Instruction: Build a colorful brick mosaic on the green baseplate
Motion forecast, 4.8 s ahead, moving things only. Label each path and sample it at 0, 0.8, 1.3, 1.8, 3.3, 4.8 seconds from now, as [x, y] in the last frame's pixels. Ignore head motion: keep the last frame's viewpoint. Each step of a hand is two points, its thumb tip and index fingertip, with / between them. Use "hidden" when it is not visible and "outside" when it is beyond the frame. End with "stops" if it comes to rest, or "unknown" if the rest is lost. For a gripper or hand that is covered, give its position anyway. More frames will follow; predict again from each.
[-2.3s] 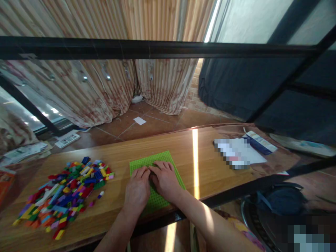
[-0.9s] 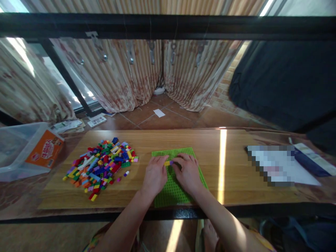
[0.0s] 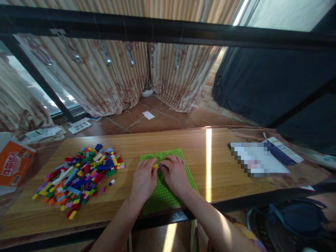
left hand: [155, 167]/[157, 161] [154, 167]/[158, 163] [154, 168]/[158, 162] [155, 168]/[158, 160] [156, 172]/[159, 164] [159, 176]/[162, 170]

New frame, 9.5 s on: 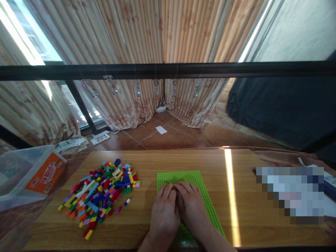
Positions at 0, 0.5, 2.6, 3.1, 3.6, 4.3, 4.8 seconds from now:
blue brick: hidden hidden hidden [127, 184] [163, 172] [177, 176] [179, 182]
magenta brick: hidden hidden hidden hidden [159, 176] [174, 179] [171, 181]
left hand: [173, 200]/[179, 193] [172, 199]/[179, 190] [183, 197]/[184, 184] unknown
right hand: [178, 193]/[172, 188] [179, 192]/[173, 187] [144, 176]/[142, 173] [131, 187]/[126, 183] [162, 180]/[161, 168] [177, 181]/[175, 173] [179, 181]/[176, 178]

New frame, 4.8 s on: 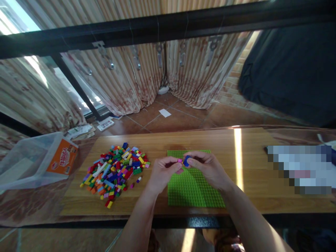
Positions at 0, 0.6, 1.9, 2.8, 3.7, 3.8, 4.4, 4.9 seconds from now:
blue brick: [187, 162] [194, 162] [193, 164] [194, 163] hidden hidden [194, 162] [195, 162]
magenta brick: [180, 161] [155, 164] stops
left hand: [182, 163]/[182, 163] [154, 165]/[157, 166] [186, 167]/[190, 161] [189, 169]/[193, 165] [186, 169]/[191, 166] [186, 169]/[192, 165] [184, 165]/[187, 159] [184, 164]/[187, 162]
right hand: [187, 161]/[184, 158] [196, 163]/[193, 160] stops

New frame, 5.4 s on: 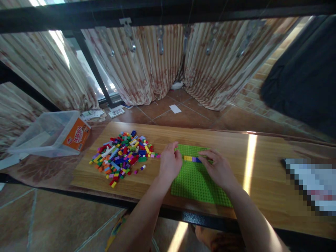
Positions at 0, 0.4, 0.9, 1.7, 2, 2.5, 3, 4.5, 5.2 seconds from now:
dark green brick: [143, 160] [143, 160] [143, 160] [143, 160] [143, 160] hidden hidden [184, 162] [185, 162]
left hand: [177, 152]/[181, 144] [186, 159]/[189, 158] [186, 159]/[189, 161] [185, 159]/[189, 162] [182, 156]/[187, 154] [156, 143]/[158, 138] [141, 157]/[149, 154] [186, 164]/[186, 160] [185, 159]/[184, 158]
right hand: [200, 157]/[197, 155] [193, 158]/[191, 159] [193, 158]/[192, 159] [199, 154]/[196, 154] [210, 148]/[207, 148] [197, 154]/[196, 153] [191, 153]/[189, 153] [206, 148]/[200, 149] [198, 155]/[193, 155]

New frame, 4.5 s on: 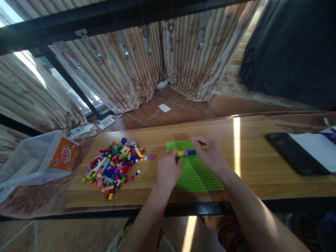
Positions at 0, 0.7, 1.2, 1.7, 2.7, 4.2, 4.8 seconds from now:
right hand: [194, 140]/[189, 142] [188, 149]/[184, 150] [182, 157]/[181, 160] [183, 157]/[181, 160] [182, 156]/[182, 160] [182, 153]/[182, 154] [182, 154]/[182, 153]

